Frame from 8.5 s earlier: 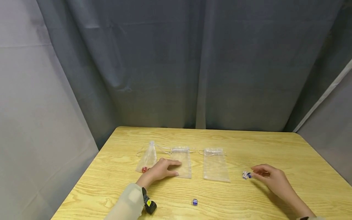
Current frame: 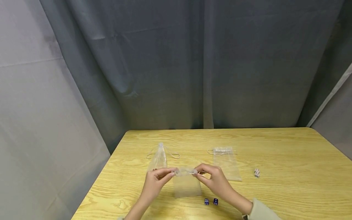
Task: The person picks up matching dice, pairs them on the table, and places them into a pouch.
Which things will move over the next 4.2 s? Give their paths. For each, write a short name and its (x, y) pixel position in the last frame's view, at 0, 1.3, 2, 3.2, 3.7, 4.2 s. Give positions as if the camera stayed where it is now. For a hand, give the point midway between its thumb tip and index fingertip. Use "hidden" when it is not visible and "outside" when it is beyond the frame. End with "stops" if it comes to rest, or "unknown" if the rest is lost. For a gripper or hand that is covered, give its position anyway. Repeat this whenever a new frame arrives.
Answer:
blue die: (216, 201) (216, 201) (216, 201) (216, 201) (216, 201) (212, 192)
left hand: (181, 170) (184, 183) (185, 184) stops
right hand: (197, 173) (201, 183) (199, 183) (214, 190) (217, 200) (216, 191)

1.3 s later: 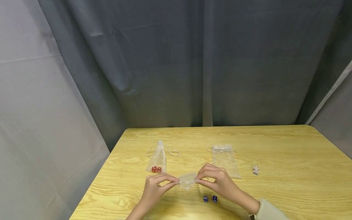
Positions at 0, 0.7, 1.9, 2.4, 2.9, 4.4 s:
blue die: (215, 199) (215, 199) (215, 199) (215, 198) (211, 189) (185, 182)
right hand: (200, 180) (198, 180) (213, 187) (216, 197) (215, 188) (211, 175)

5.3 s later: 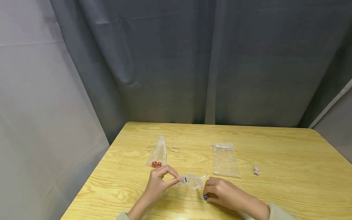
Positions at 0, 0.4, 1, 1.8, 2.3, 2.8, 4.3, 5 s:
blue die: (206, 197) (207, 193) (205, 187) (201, 184) (194, 181) (193, 183) (196, 189) (197, 192)
blue die: (185, 180) (185, 179) (185, 181) (186, 183) (188, 185) (187, 185) (188, 190) (191, 193)
left hand: (185, 177) (185, 177) (185, 178) (189, 178) (192, 177) (188, 175) (174, 176) (169, 172)
right hand: (208, 197) (210, 193) (209, 186) (207, 180) (216, 177) (210, 182) (220, 178) (231, 176)

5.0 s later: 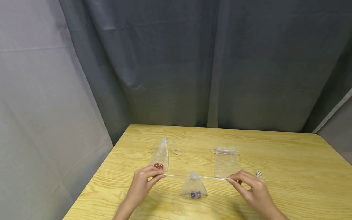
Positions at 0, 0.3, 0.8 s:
left hand: (170, 173) (169, 172) (170, 159)
right hand: (232, 179) (233, 178) (227, 165)

